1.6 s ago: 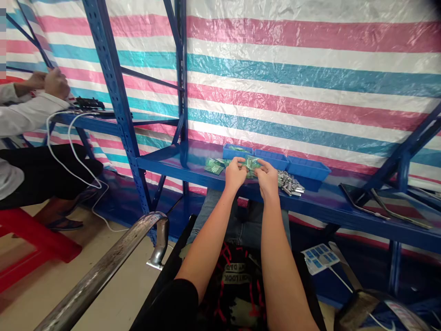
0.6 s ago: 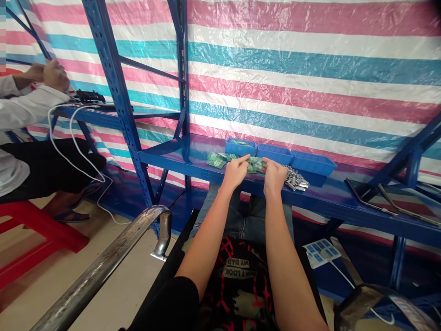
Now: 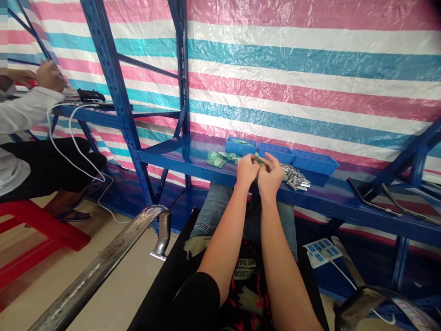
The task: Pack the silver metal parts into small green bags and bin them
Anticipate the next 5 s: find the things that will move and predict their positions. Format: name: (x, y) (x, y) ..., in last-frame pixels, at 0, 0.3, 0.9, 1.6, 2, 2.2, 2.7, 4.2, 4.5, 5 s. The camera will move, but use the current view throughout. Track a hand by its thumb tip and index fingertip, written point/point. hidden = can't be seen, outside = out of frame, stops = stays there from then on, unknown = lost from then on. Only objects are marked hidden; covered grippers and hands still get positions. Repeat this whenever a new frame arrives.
left hand: (254, 162)/(258, 164) (252, 157)/(256, 159) (250, 165)/(254, 160) (253, 159)/(252, 157) (262, 168)/(259, 166) (267, 171)/(266, 169) (298, 185)/(291, 179) (256, 157)/(261, 157) stops
right hand: (262, 166)/(265, 154) (261, 169)/(252, 165) (259, 163)/(261, 158) (265, 141)/(266, 144) (302, 181)/(302, 178) (303, 187)/(302, 176) (297, 176)/(294, 171) (256, 163)/(252, 153) (257, 161)/(257, 155) (261, 162)/(261, 158)

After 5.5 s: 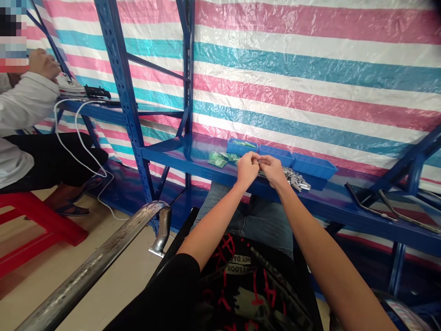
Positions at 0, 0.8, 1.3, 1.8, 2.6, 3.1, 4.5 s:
silver metal part: (259, 161) (254, 158) (257, 156) (261, 156) (269, 157) hidden hidden
left hand: (254, 161)/(260, 160) (252, 159)/(253, 152) (254, 160)/(251, 151) (259, 161)/(261, 161) (260, 161)/(258, 163) (249, 151)/(251, 152) (257, 159)/(255, 156)
right hand: (258, 163)/(257, 159) (256, 161)/(259, 158) (261, 158)/(261, 157) (284, 141)/(281, 142) (266, 162)/(266, 155) (246, 159)/(249, 153) (257, 157)/(256, 160)

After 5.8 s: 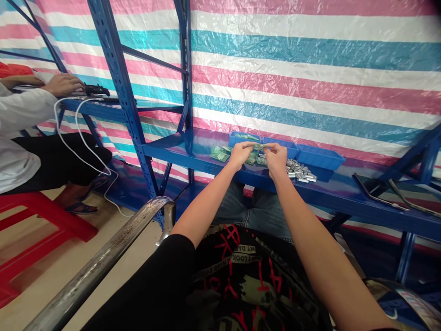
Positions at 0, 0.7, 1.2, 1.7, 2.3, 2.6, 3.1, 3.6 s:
right hand: (265, 149)/(263, 147) (261, 153)/(262, 148) (257, 149)/(260, 148) (256, 156)/(260, 148) (254, 155)/(259, 148) (253, 154)/(256, 156) (252, 153)/(255, 153) (253, 152)/(256, 152)

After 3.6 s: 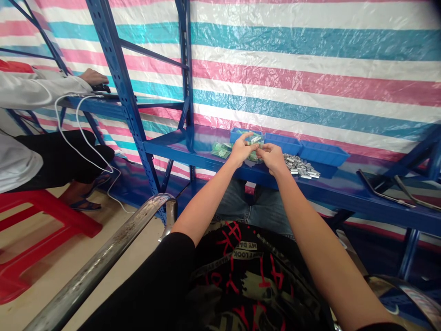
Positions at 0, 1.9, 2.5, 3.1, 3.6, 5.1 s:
bunch of small green bags: (225, 150) (240, 153) (242, 152) (237, 148) (245, 147) (255, 148)
left hand: (257, 145)/(254, 134) (235, 140)/(238, 138) (231, 144)/(229, 141) (224, 163)/(223, 157) (240, 144)/(243, 140) (247, 128)/(255, 140)
right hand: (254, 148)/(258, 149) (265, 133)/(267, 137) (254, 159)/(256, 153) (249, 155)/(251, 157) (252, 148)/(252, 150) (264, 146)/(263, 150)

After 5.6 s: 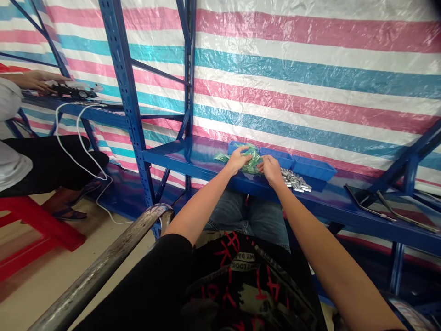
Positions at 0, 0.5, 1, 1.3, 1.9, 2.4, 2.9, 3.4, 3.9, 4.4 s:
left hand: (252, 156)/(251, 149) (255, 158)/(255, 155) (256, 165)/(257, 161) (255, 163)/(256, 160) (254, 163)/(255, 161) (255, 162)/(255, 162) (257, 162)/(257, 161) (255, 164)/(256, 161) (256, 156)/(256, 156) (251, 168)/(261, 167)

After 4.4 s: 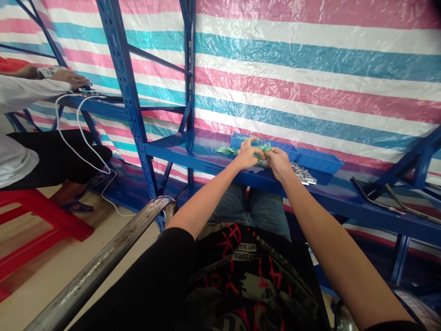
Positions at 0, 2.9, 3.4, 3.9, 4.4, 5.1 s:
bunch of small green bags: (262, 150) (249, 141) stops
small green bag: hidden hidden (259, 162) (251, 159) (256, 156) (257, 156)
right hand: (264, 152)/(265, 152) (228, 138)/(232, 140) (260, 153)/(257, 156) (253, 159)/(254, 158) (258, 153)/(261, 155) (260, 155)/(263, 156)

